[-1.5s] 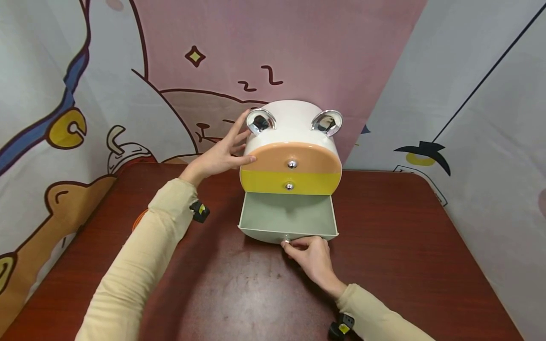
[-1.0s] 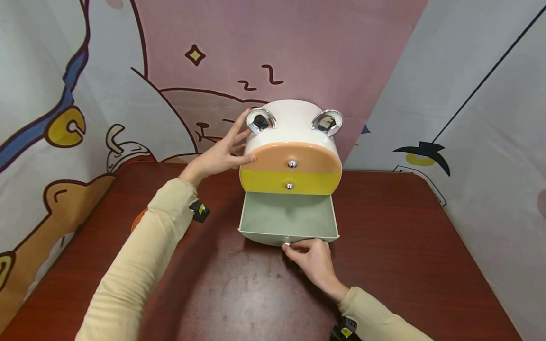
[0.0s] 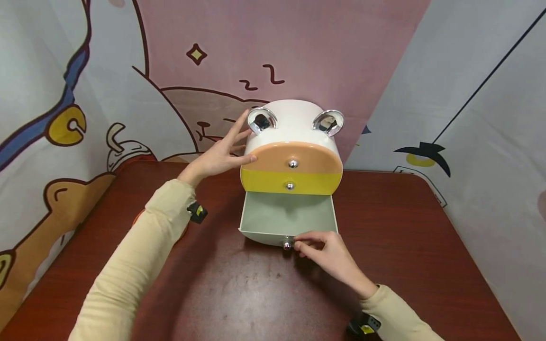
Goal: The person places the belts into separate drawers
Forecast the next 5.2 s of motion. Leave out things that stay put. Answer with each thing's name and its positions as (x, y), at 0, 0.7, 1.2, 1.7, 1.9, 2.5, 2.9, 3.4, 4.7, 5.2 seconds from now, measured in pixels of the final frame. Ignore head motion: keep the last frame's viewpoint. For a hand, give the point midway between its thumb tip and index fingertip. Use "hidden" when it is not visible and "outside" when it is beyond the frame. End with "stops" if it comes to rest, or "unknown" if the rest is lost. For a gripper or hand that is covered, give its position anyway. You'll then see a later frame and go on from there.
coiled orange belt: (166, 226) (166, 226) (166, 226) (166, 226) (166, 226) (166, 226) (166, 226) (163, 224) (178, 212) (183, 208)
left hand: (258, 134) (239, 149) (225, 174) (196, 194) (183, 201) (186, 223) (187, 227) (187, 228) (187, 211) (187, 203)
right hand: (300, 243) (342, 168) (343, 147) (334, 149) (334, 149) (334, 150) (334, 151) (346, 136) (335, 132) (336, 132)

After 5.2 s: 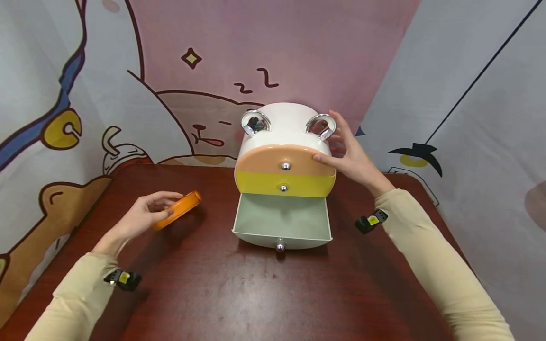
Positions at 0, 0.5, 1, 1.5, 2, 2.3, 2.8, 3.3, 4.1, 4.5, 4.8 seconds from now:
coiled orange belt: (177, 210) (185, 211) (193, 205) (205, 200) (227, 197) (241, 197) (263, 206) (275, 213) (283, 215) stops
left hand: (183, 205) (189, 205) (195, 201) (205, 198) (226, 196) (240, 196) (264, 206) (278, 215) (289, 228) (289, 219) (279, 211)

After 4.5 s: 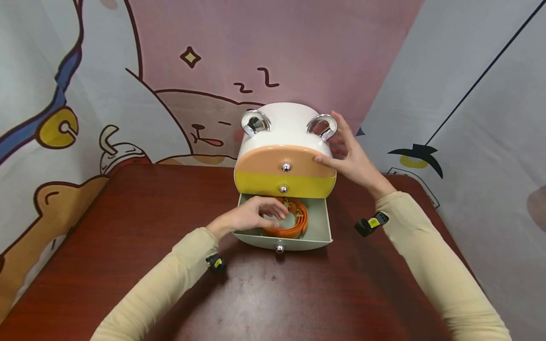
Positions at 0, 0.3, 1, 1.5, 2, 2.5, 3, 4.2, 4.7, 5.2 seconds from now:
pale green drawer: (282, 225) (282, 225) (282, 225) (282, 225) (282, 225) (282, 225) (282, 225) (282, 216) (283, 214) (283, 212)
left hand: (289, 220) (279, 212) (244, 207) (234, 226) (242, 249) (253, 258) (267, 258) (287, 239) (289, 233) (289, 230)

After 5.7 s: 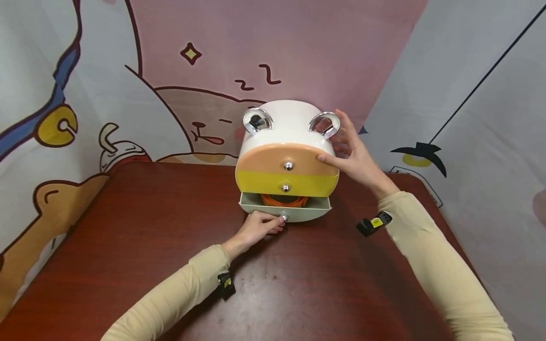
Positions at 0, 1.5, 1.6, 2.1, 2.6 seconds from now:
left hand: (291, 222) (290, 208) (290, 208) (291, 208) (281, 210)

